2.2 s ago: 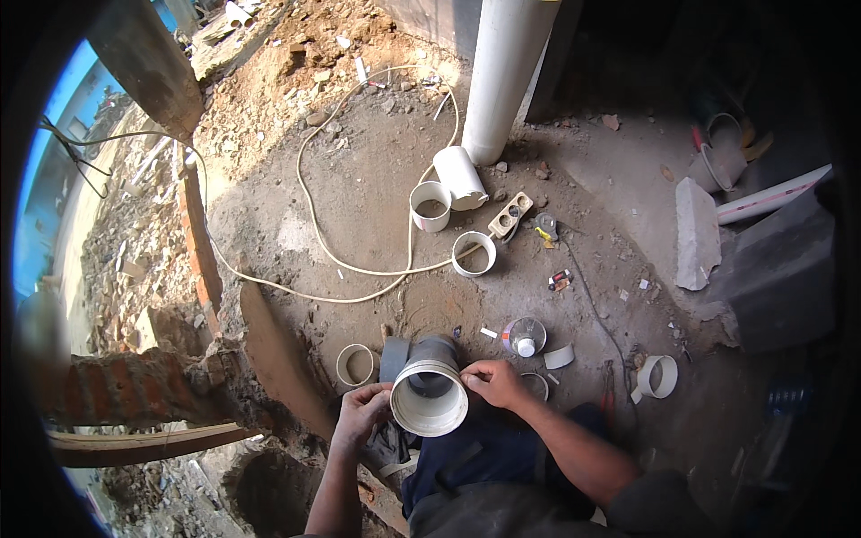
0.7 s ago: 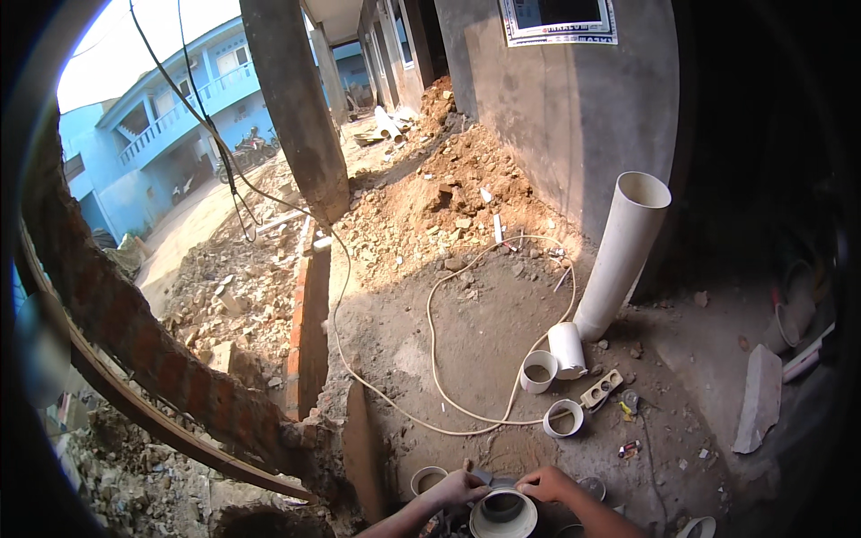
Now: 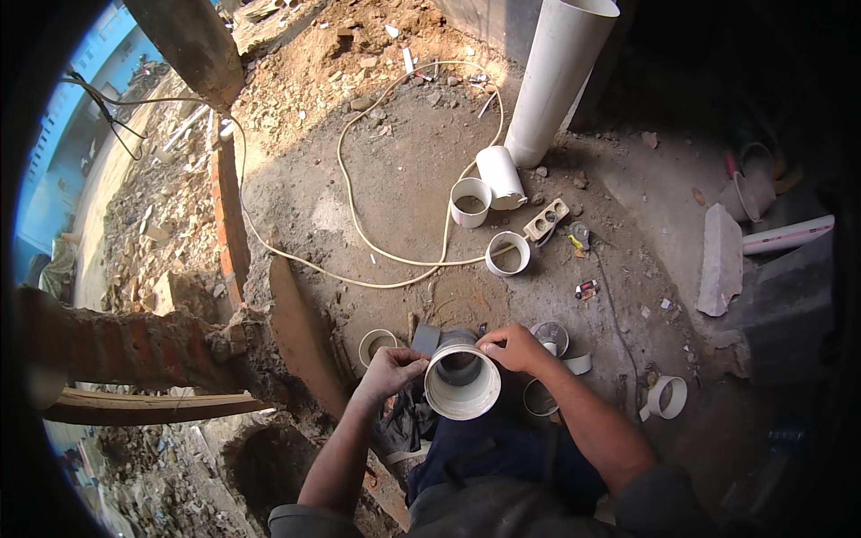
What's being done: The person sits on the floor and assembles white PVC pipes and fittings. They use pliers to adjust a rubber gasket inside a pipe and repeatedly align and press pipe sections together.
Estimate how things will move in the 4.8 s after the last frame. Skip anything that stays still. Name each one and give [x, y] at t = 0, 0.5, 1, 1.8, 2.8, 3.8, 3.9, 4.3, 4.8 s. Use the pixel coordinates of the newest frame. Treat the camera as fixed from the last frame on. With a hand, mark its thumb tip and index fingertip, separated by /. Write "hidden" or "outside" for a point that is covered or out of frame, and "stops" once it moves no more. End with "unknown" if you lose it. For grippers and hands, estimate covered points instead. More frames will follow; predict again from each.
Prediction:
grey PVC tee fitting with white pipe collar: [460, 373] [455, 365] [441, 343] [442, 342] [508, 351] [632, 395] [645, 399] [654, 501] [630, 537]
left hand: [427, 364]/[431, 363] [423, 345]/[423, 348] [447, 355]/[411, 319] [455, 384]/[404, 316] [483, 361]/[480, 359] [531, 349]/[536, 348] [580, 401]/[585, 394] [635, 491]/[633, 481] [624, 533]/[622, 522]
right hand: [485, 348]/[479, 346] [482, 337]/[479, 335] [478, 345]/[472, 330] [469, 354]/[474, 331] [543, 369]/[539, 350] [618, 396]/[625, 368] [640, 430]/[644, 413] [670, 519]/[685, 494] outside/[665, 525]

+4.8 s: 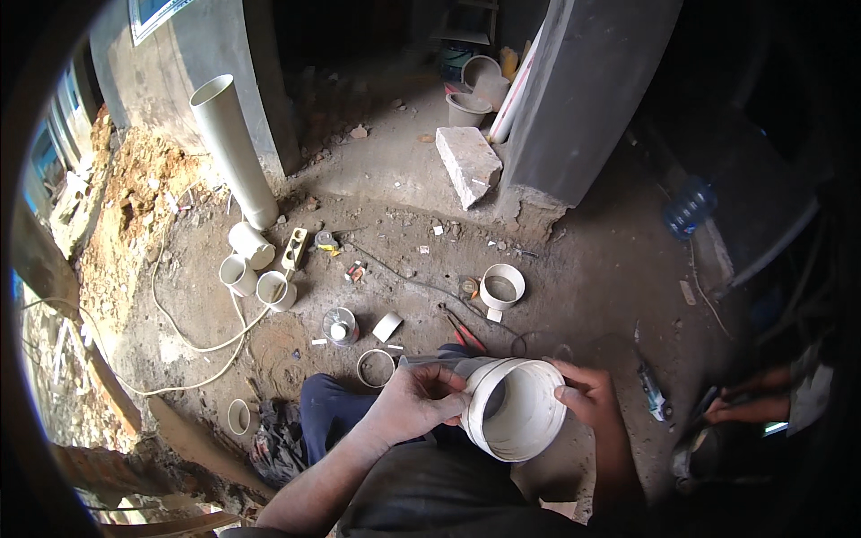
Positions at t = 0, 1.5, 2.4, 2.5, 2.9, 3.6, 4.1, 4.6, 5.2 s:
grey PVC tee fitting with white pipe collar: [504, 402] [476, 398] [450, 365] [450, 365] [453, 366] [417, 389] [434, 379] [498, 407] [485, 408]
left hand: [466, 400]/[463, 394] [424, 377]/[427, 370] [417, 331]/[404, 330] [414, 331]/[405, 327] [407, 356]/[415, 330] [395, 353]/[398, 342] [427, 338]/[433, 328] [490, 386]/[503, 364] [470, 405]/[478, 380]
right hand: [558, 391]/[548, 362] [510, 365]/[493, 346] [476, 329]/[471, 311] [477, 330]/[471, 312] [483, 330]/[481, 313] [454, 389]/[454, 355] [485, 389]/[484, 363] [535, 400]/[526, 384] [510, 422]/[504, 406]

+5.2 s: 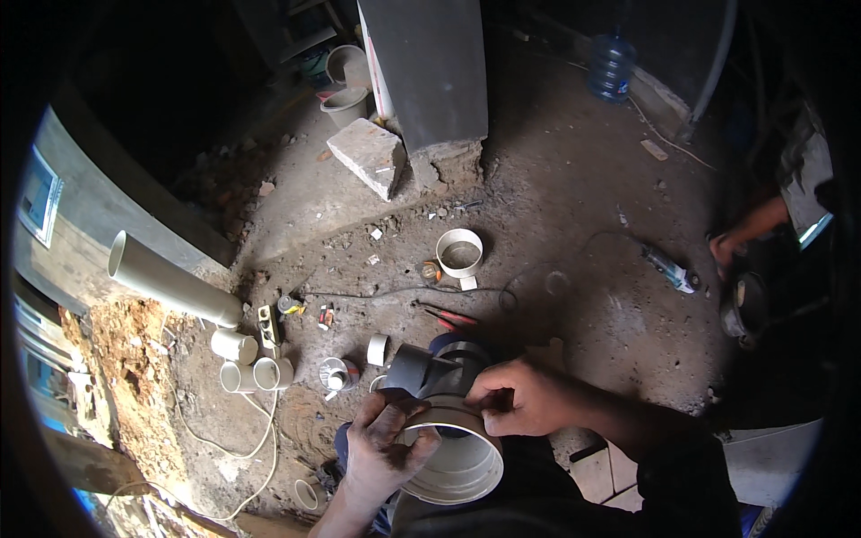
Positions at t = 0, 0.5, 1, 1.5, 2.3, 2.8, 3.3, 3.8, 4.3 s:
grey PVC tee fitting with white pipe collar: [449, 424] [450, 420] [432, 380] [429, 357] [434, 332] [454, 322] [447, 319] stops
left hand: [432, 428]/[424, 403] [441, 400]/[431, 381] [414, 344]/[406, 328] [398, 318]/[394, 311] [384, 303]/[398, 287] [416, 329]/[421, 278] [410, 318]/[410, 283] [416, 327]/[404, 288] [418, 337]/[411, 286]
right hand: [485, 424]/[474, 408] [464, 381]/[460, 374] [473, 352]/[455, 336] [464, 337]/[446, 312] [468, 316]/[461, 292] [476, 279]/[471, 262] [465, 272]/[466, 261] [444, 276]/[452, 256] [474, 265]/[474, 259]

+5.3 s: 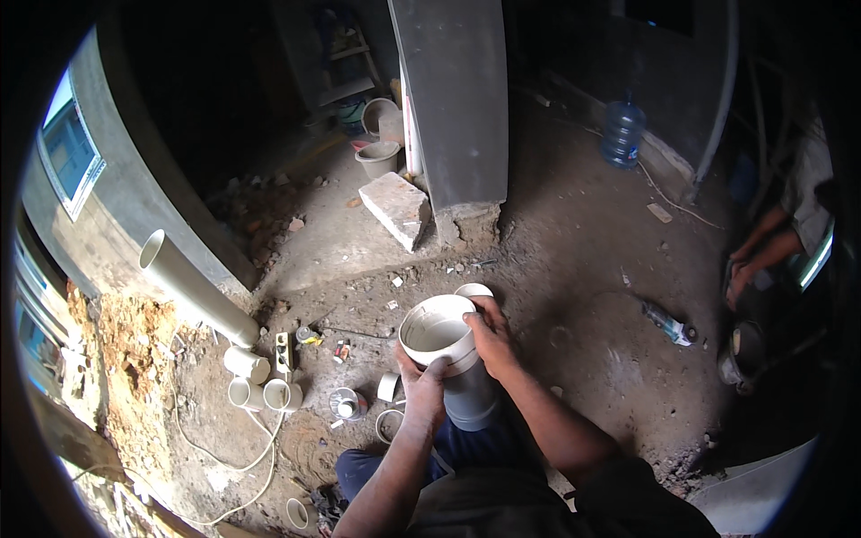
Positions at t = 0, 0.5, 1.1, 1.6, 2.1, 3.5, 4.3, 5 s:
grey PVC tee fitting with white pipe collar: [449, 356] [450, 366] [432, 399] [490, 386] [471, 384] [462, 363] [452, 376] [446, 383]
left hand: [447, 362]/[410, 332] [400, 371]/[403, 362] [392, 404]/[388, 394] [474, 442]/[447, 389] [473, 437]/[432, 360] [429, 383]/[423, 357] [426, 420]/[399, 363] [457, 435]/[412, 362]
right hand: [465, 317]/[467, 305] [469, 351]/[478, 321] [458, 420]/[472, 373] [543, 359]/[512, 335] [521, 352]/[492, 333] [503, 330]/[489, 317] [501, 349]/[478, 330] [501, 346]/[471, 346]

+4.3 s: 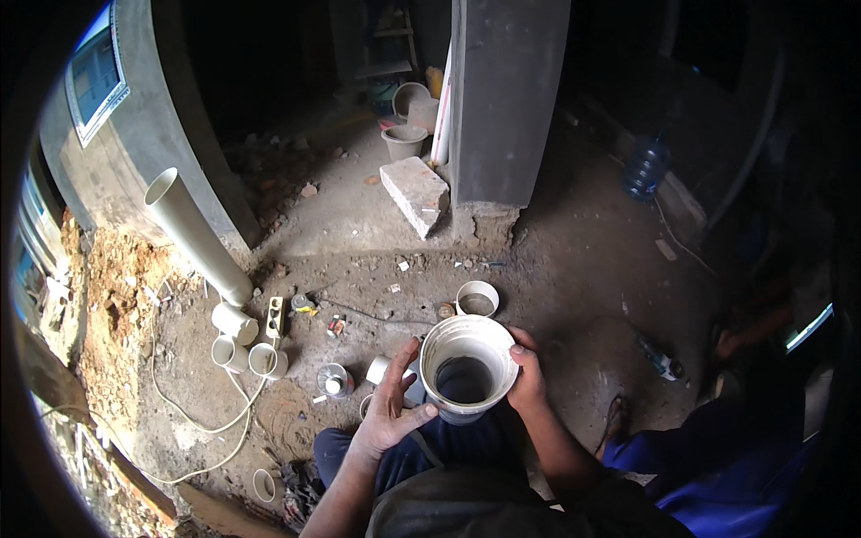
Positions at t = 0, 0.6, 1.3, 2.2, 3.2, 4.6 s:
grey PVC tee fitting with white pipe collar: [465, 369] [458, 375] [425, 369] [407, 381] [433, 378] [253, 421]
left hand: [436, 409]/[414, 347] [466, 428]/[429, 348] [385, 379]/[380, 358] [375, 353]/[383, 346] [404, 380]/[401, 376] [251, 455]/[251, 458]
right hand: [518, 348]/[496, 327] [514, 346]/[483, 342] [460, 362]/[455, 338] [452, 364]/[439, 341] [473, 351]/[452, 334] [465, 361]/[463, 359]

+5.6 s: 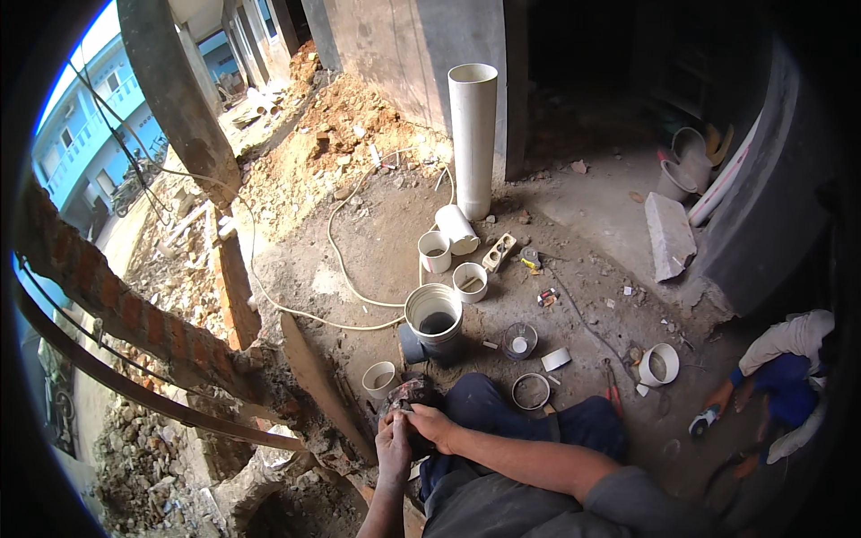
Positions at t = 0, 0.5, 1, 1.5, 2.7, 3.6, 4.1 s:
left hand: [395, 416]/[411, 422] [438, 430]/[420, 408] [380, 401]/[380, 404] [435, 344]/[429, 325] [398, 303]/[394, 304] [358, 346]/[354, 327] [326, 426]/[324, 410]
right hand: [402, 410]/[400, 418] [430, 402]/[424, 407] [448, 404]/[443, 399] [602, 420]/[597, 421] [596, 441]/[590, 442] [637, 481]/[634, 479] [649, 424]/[651, 423]

